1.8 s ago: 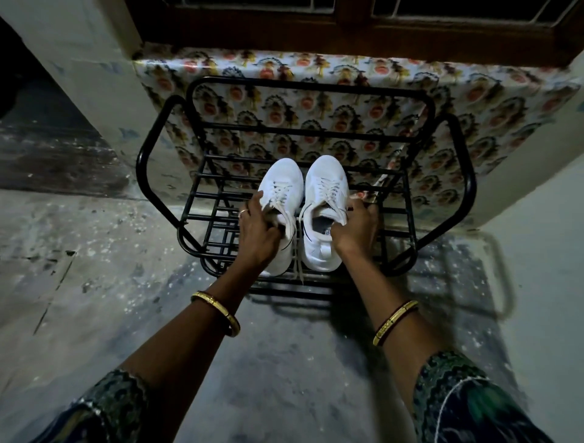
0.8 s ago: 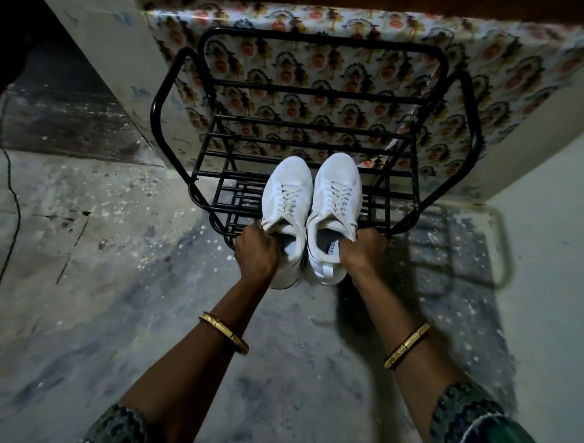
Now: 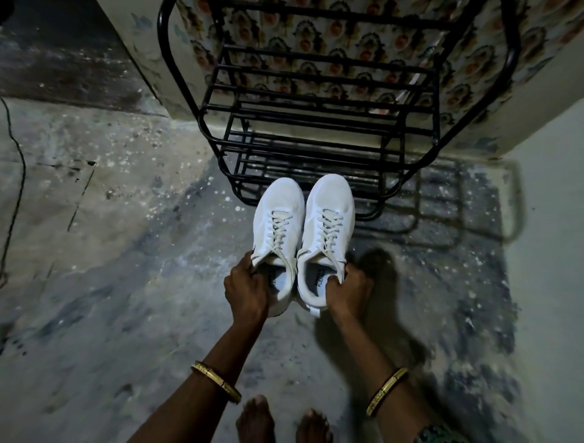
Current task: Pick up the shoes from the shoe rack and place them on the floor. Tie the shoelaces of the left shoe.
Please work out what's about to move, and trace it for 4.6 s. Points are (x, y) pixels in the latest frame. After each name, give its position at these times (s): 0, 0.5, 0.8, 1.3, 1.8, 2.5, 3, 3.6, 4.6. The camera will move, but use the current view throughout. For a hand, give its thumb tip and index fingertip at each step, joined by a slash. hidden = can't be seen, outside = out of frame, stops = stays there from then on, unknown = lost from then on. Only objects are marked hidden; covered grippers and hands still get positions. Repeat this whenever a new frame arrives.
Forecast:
white sneaker: (276, 242) (277, 270) (283, 269) (284, 265) (283, 265) (268, 263) (261, 269) (258, 278) (258, 277)
white sneaker: (326, 241) (315, 268) (316, 265) (324, 260) (323, 265) (314, 274) stops
left hand: (255, 276)/(260, 248) (263, 293)/(265, 276) (271, 287)/(276, 273) (270, 276)/(276, 265) (281, 266)/(276, 268) (258, 267)/(251, 266) (258, 283)/(248, 284) (247, 277)/(245, 285) (257, 247)/(250, 259)
right hand: (329, 281)/(334, 272) (320, 295)/(322, 286) (324, 286)/(326, 280) (336, 275)/(335, 270) (328, 271)/(336, 262) (270, 274)/(284, 249) (263, 279)/(274, 263) (273, 258)/(276, 264) (260, 246)/(256, 243)

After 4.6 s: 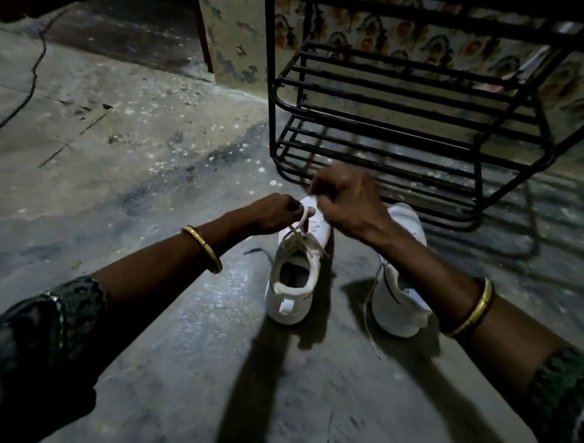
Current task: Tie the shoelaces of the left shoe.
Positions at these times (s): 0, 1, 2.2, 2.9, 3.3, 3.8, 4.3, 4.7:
left hand: (304, 212)/(290, 230) (296, 254)/(304, 233) (300, 234)/(291, 241) (291, 239)/(283, 244) (274, 240)/(268, 250) (275, 232)/(271, 244) (286, 217)/(291, 226) (295, 232)/(302, 227)
right hand: (320, 194)/(312, 192) (317, 228)/(320, 230) (347, 259)/(350, 271) (321, 255)/(323, 252) (323, 263)/(326, 264) (328, 256)/(326, 261) (316, 221)/(309, 223) (306, 226)/(295, 218)

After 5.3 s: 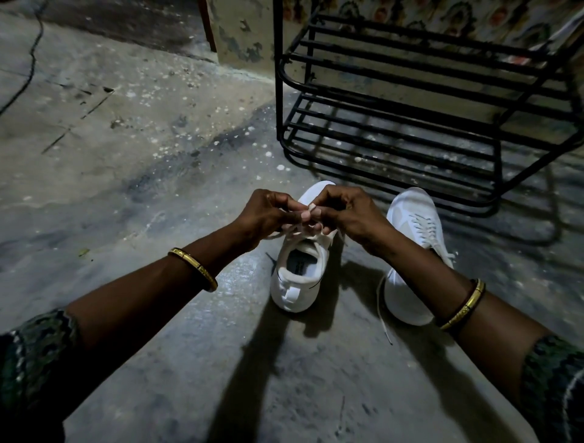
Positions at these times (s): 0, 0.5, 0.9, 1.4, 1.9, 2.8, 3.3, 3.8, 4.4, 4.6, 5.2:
left hand: (307, 218)/(306, 214) (307, 207)/(313, 206) (308, 224)/(301, 235) (303, 225)/(310, 235) (295, 227)/(303, 232) (296, 208)/(299, 204) (299, 217)/(301, 220) (302, 239)/(312, 226) (305, 225)/(313, 221) (298, 213)/(303, 225) (293, 215)/(292, 212)
right hand: (313, 211)/(312, 210) (320, 217)/(322, 205) (321, 222)/(319, 215) (323, 210)/(322, 209) (308, 241)/(321, 231) (333, 264)/(337, 264) (330, 258)/(340, 254) (307, 247)/(311, 233) (326, 247)/(330, 232) (306, 261)/(321, 243) (330, 267)/(334, 269)

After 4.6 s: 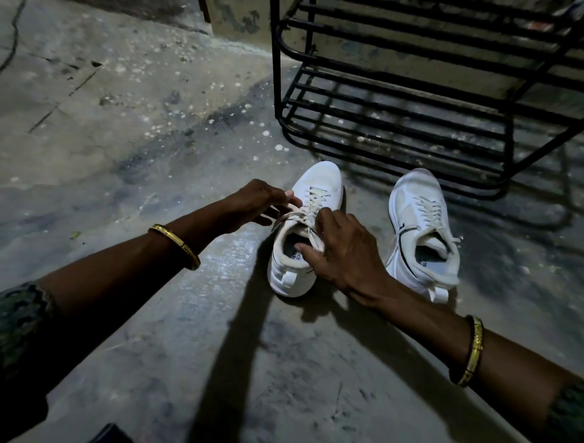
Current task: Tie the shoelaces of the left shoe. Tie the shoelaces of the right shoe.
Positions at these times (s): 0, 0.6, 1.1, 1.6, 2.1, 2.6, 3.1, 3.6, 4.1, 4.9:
white sneaker: (423, 235) (423, 235) (423, 235) (423, 235) (423, 235) (423, 235) (423, 235) (422, 240) (432, 246) (438, 258)
left hand: (295, 194)/(301, 208) (290, 197)/(290, 194) (291, 205)/(285, 207) (284, 213)/(288, 206) (282, 211)/(286, 204) (269, 198)/(268, 195) (339, 195)/(336, 188) (402, 233)/(394, 234) (426, 255)/(416, 259) (374, 239)/(388, 234)
right hand: (303, 245)/(319, 226) (329, 252)/(333, 253) (324, 246)/(337, 254) (318, 239)/(314, 221) (324, 254)/(317, 233) (311, 250)/(325, 247) (367, 210)/(365, 219) (447, 237)/(456, 221) (456, 254)/(456, 242) (498, 232)/(512, 256)

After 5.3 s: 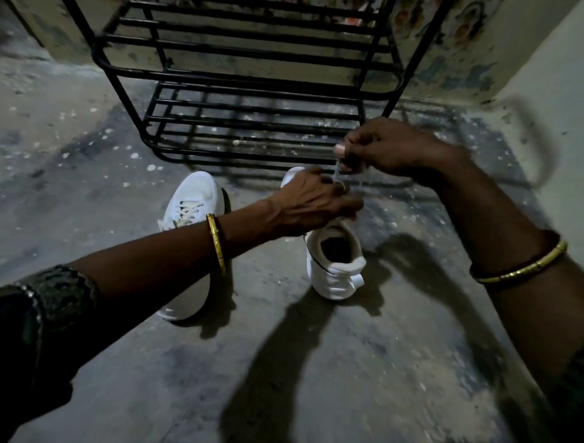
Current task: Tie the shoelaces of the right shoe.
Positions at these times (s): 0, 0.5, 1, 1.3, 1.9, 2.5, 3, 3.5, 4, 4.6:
left hand: (346, 209)/(346, 205) (350, 161)/(336, 174) (333, 192)/(331, 178) (325, 191)/(319, 196) (301, 216)/(298, 224) (293, 225)/(291, 231) (309, 206)/(306, 214) (297, 214)/(286, 226) (299, 203)/(308, 212) (322, 204)/(333, 205)
right hand: (331, 149)/(338, 167) (347, 194)/(339, 193) (355, 127)/(346, 141) (343, 186)/(348, 186) (361, 220)/(363, 221) (370, 208)/(372, 216) (339, 241)/(343, 228) (360, 230)/(362, 231) (361, 229)/(359, 230) (350, 207)/(343, 201)

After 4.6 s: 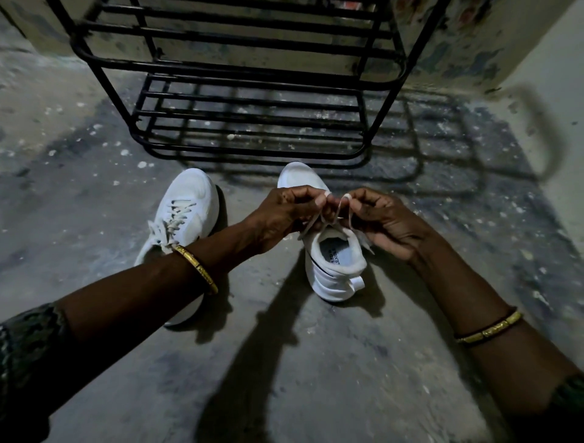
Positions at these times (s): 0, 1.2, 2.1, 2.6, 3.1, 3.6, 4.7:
left hand: (320, 203)/(332, 203) (336, 213)/(323, 209) (319, 210)/(321, 211) (325, 208)/(325, 209) (314, 206)/(314, 209) (324, 191)/(311, 205) (320, 199)/(309, 206)
right hand: (350, 205)/(343, 199) (333, 208)/(335, 202) (324, 216)/(335, 190) (348, 193)/(357, 196) (346, 229)/(359, 243) (348, 243)/(360, 254) (324, 235)/(350, 247)

